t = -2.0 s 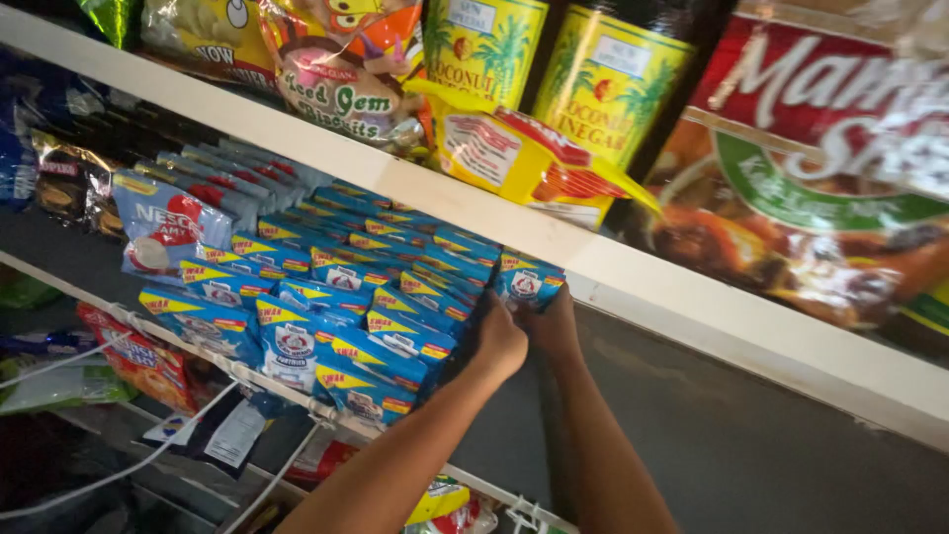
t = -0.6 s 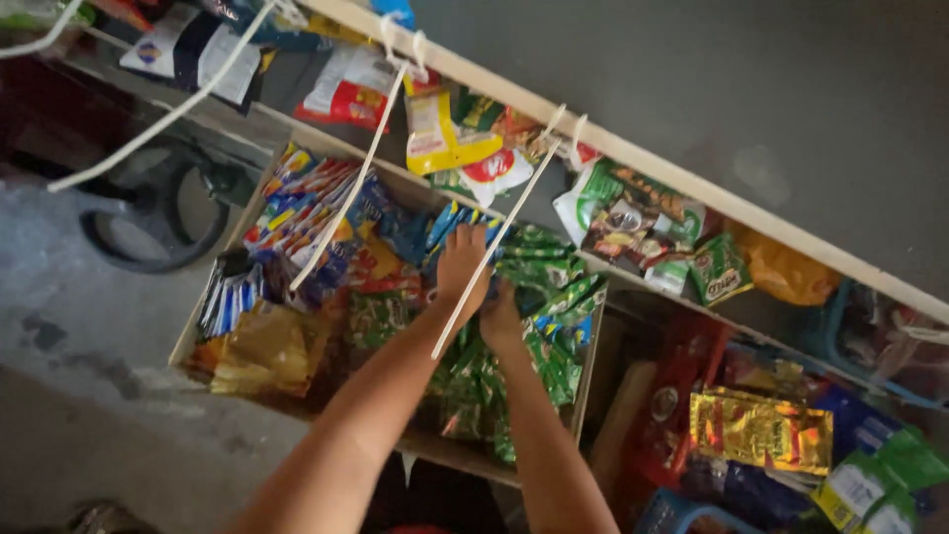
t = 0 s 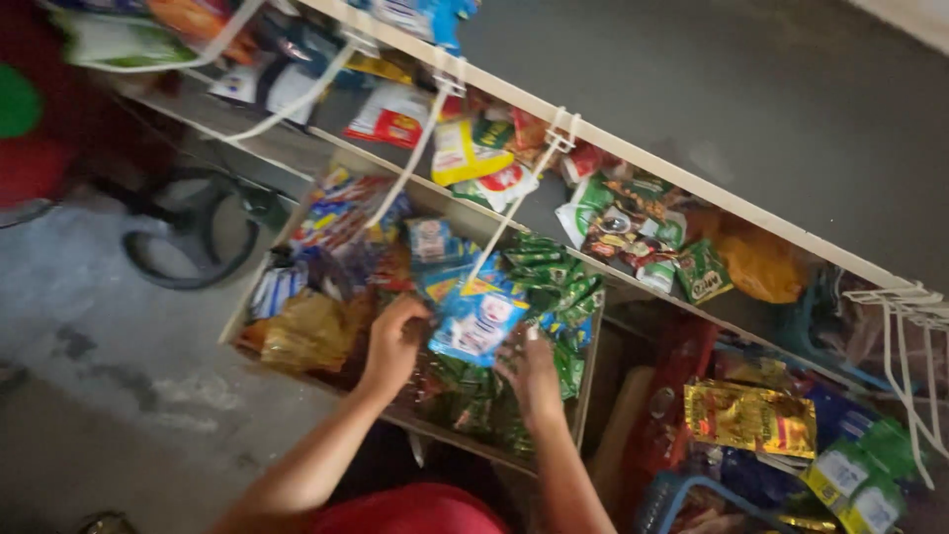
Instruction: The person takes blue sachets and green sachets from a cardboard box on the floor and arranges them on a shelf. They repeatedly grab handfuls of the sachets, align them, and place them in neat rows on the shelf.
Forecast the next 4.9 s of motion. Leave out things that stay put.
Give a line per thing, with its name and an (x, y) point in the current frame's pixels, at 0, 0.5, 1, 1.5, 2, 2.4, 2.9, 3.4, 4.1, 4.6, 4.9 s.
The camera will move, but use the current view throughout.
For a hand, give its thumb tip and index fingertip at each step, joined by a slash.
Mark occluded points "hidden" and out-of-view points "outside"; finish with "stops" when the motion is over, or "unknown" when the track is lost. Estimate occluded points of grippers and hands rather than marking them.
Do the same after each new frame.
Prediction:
folded strip of blue sachets: (474, 319) (480, 372) (535, 402) (531, 407) (532, 428) (488, 442) (533, 420) (603, 437) (540, 447) (504, 491) (571, 523)
left hand: (418, 321)/(419, 317) (431, 371)/(429, 345) (486, 375)/(497, 358) (509, 415)/(502, 358) (502, 437)/(492, 371) (456, 399)/(469, 367) (494, 406)/(474, 349) (477, 352)/(487, 340) (480, 379)/(523, 347) (477, 473)/(492, 381) (366, 517)/(471, 346)
right hand: (533, 336)/(520, 328) (529, 368)/(546, 363) (606, 397)/(615, 400) (684, 498)/(744, 455) (563, 428)/(603, 362) (535, 454)/(541, 379) (568, 424)/(594, 385) outside/(760, 470) (573, 452)/(664, 426) (475, 510)/(636, 438) outside/(749, 450)

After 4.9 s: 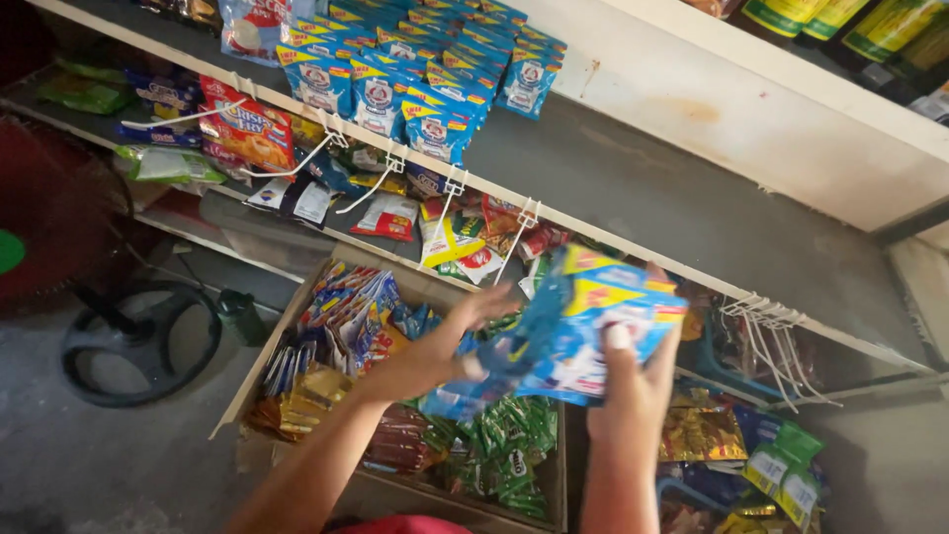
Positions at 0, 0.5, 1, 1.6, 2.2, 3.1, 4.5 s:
folded strip of blue sachets: (586, 338) (558, 359) (579, 347) (555, 333) (558, 152) (522, 110) hidden
long folded strip of blue sachets: (418, 322) hidden hidden hidden hidden hidden (434, 355)
left hand: (474, 353)/(511, 282) (480, 295)/(508, 296) (495, 306)/(495, 279) (491, 255)/(524, 272) (543, 188)/(519, 85) (508, 127)/(502, 97) (469, 384)/(466, 367)
right hand: (613, 326)/(655, 275) (591, 349)/(592, 324) (608, 347)/(620, 304) (608, 350)/(592, 303) (552, 172)/(585, 143) (512, 131)/(538, 98) (514, 372)/(526, 346)

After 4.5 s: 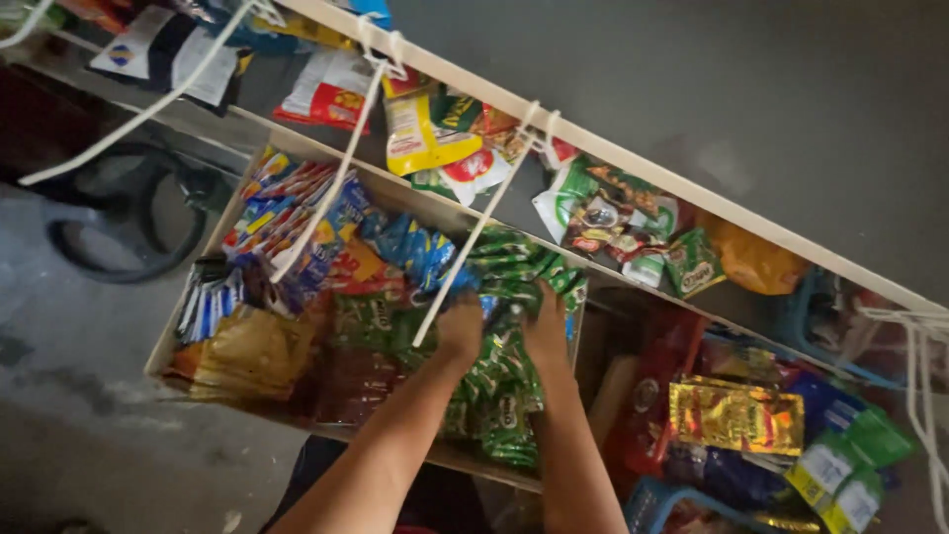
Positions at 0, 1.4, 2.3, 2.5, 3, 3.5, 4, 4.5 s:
long folded strip of blue sachets: (430, 260) outside outside outside outside outside outside outside
left hand: (471, 306)/(469, 284) outside (448, 441)/(512, 401) (448, 478)/(492, 391) outside outside (445, 485)/(487, 424) unknown
right hand: (525, 311)/(546, 275) outside outside outside outside unknown

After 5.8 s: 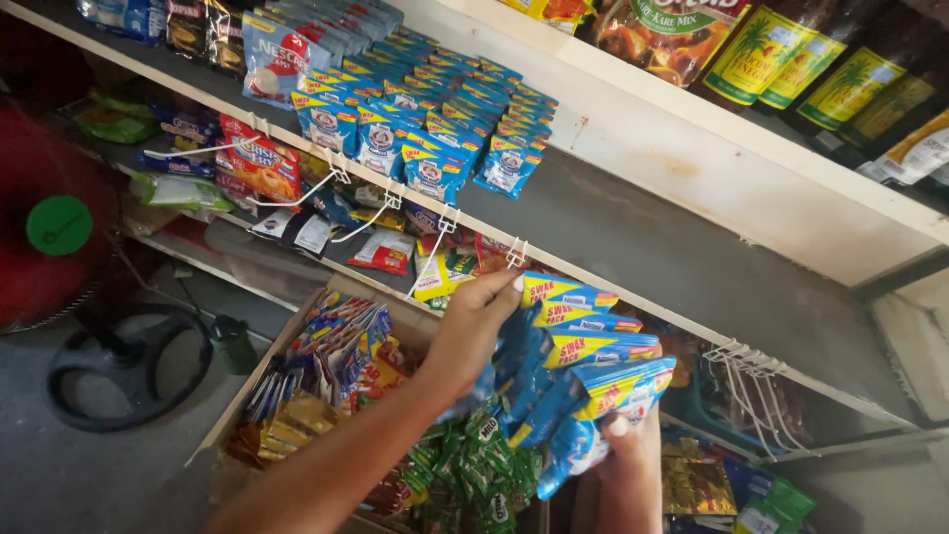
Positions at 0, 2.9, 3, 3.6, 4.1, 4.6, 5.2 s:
long folded strip of blue sachets: (575, 378) (670, 322) (651, 293) (603, 172) (566, 196) (574, 152) (565, 180)
left hand: (519, 290)/(532, 281) (540, 194)/(559, 182) (566, 170)/(580, 162) (601, 130)/(595, 142) (584, 160)/(569, 154) (601, 134)/(600, 126) (584, 142)/(588, 125)
right hand: (618, 419)/(607, 346) (644, 441)/(620, 399) (644, 396)/(624, 360) (623, 211)/(620, 195) (551, 259)/(577, 229) (547, 196)/(578, 171) (567, 197)/(569, 196)

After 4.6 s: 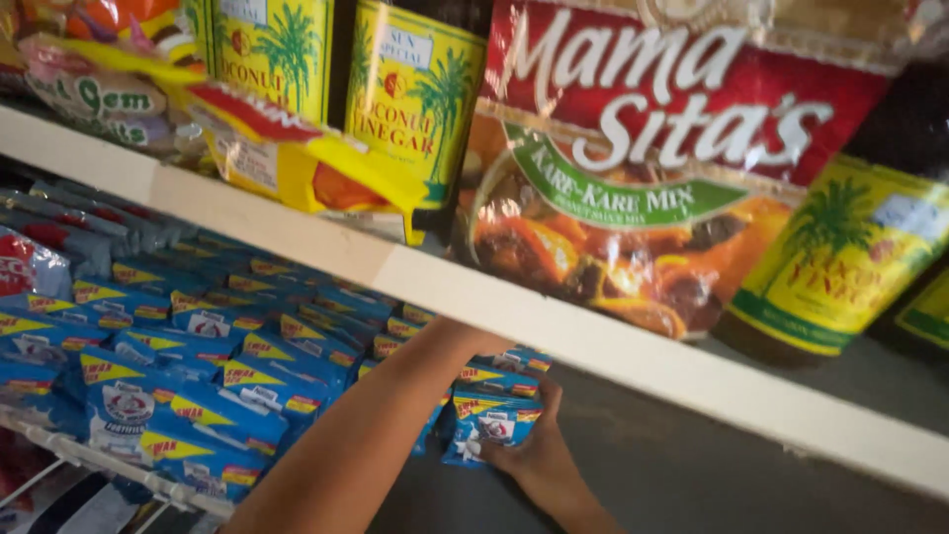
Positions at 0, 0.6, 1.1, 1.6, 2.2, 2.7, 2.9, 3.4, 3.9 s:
left hand: (551, 320)/(548, 300) (530, 319)/(533, 291) (527, 334)/(533, 302) outside outside outside outside outside outside
right hand: (475, 443)/(526, 378) (520, 410)/(526, 394) (548, 359)/(523, 347) outside outside outside outside outside unknown

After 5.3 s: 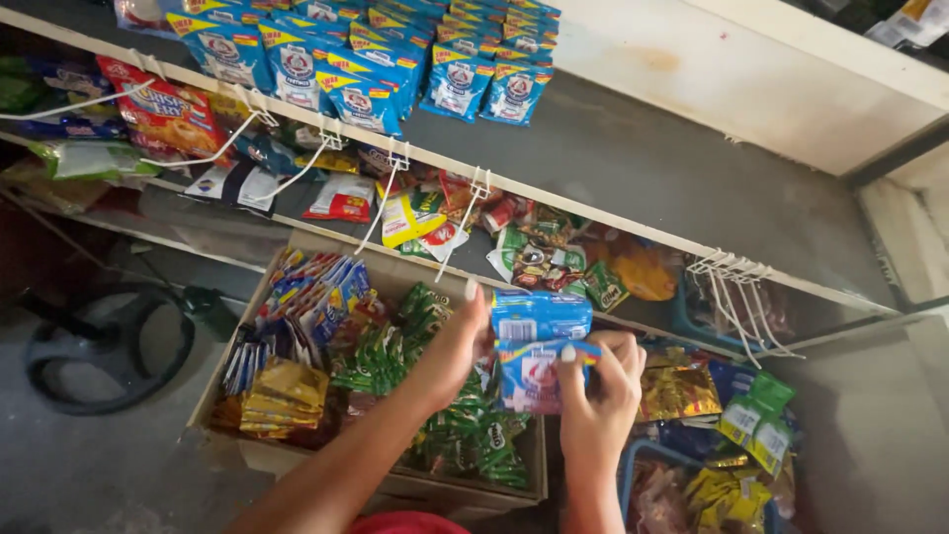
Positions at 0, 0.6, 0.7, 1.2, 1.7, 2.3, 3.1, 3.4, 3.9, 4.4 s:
loose strip of blue sachets: (541, 350) (539, 350) (551, 368) (649, 387) (600, 329) (518, 340) (641, 444) (569, 368) (525, 363) (581, 362)
left hand: (482, 296)/(522, 311) (506, 308)/(532, 312) (480, 310)/(498, 324) (549, 311)/(578, 275) (536, 371)/(550, 359) (465, 258)/(524, 271) (528, 470)/(548, 442) (513, 475)/(532, 462) (495, 258)/(514, 262) (516, 323)/(527, 312)
right hand: (569, 352)/(570, 354) (573, 331)/(579, 311) (596, 335)/(603, 313) (773, 387)/(705, 341) (749, 237)/(715, 240) (560, 428)/(544, 407) (928, 296)/(910, 277) (637, 284)/(619, 291) (536, 423)/(528, 384) (606, 355)/(652, 330)

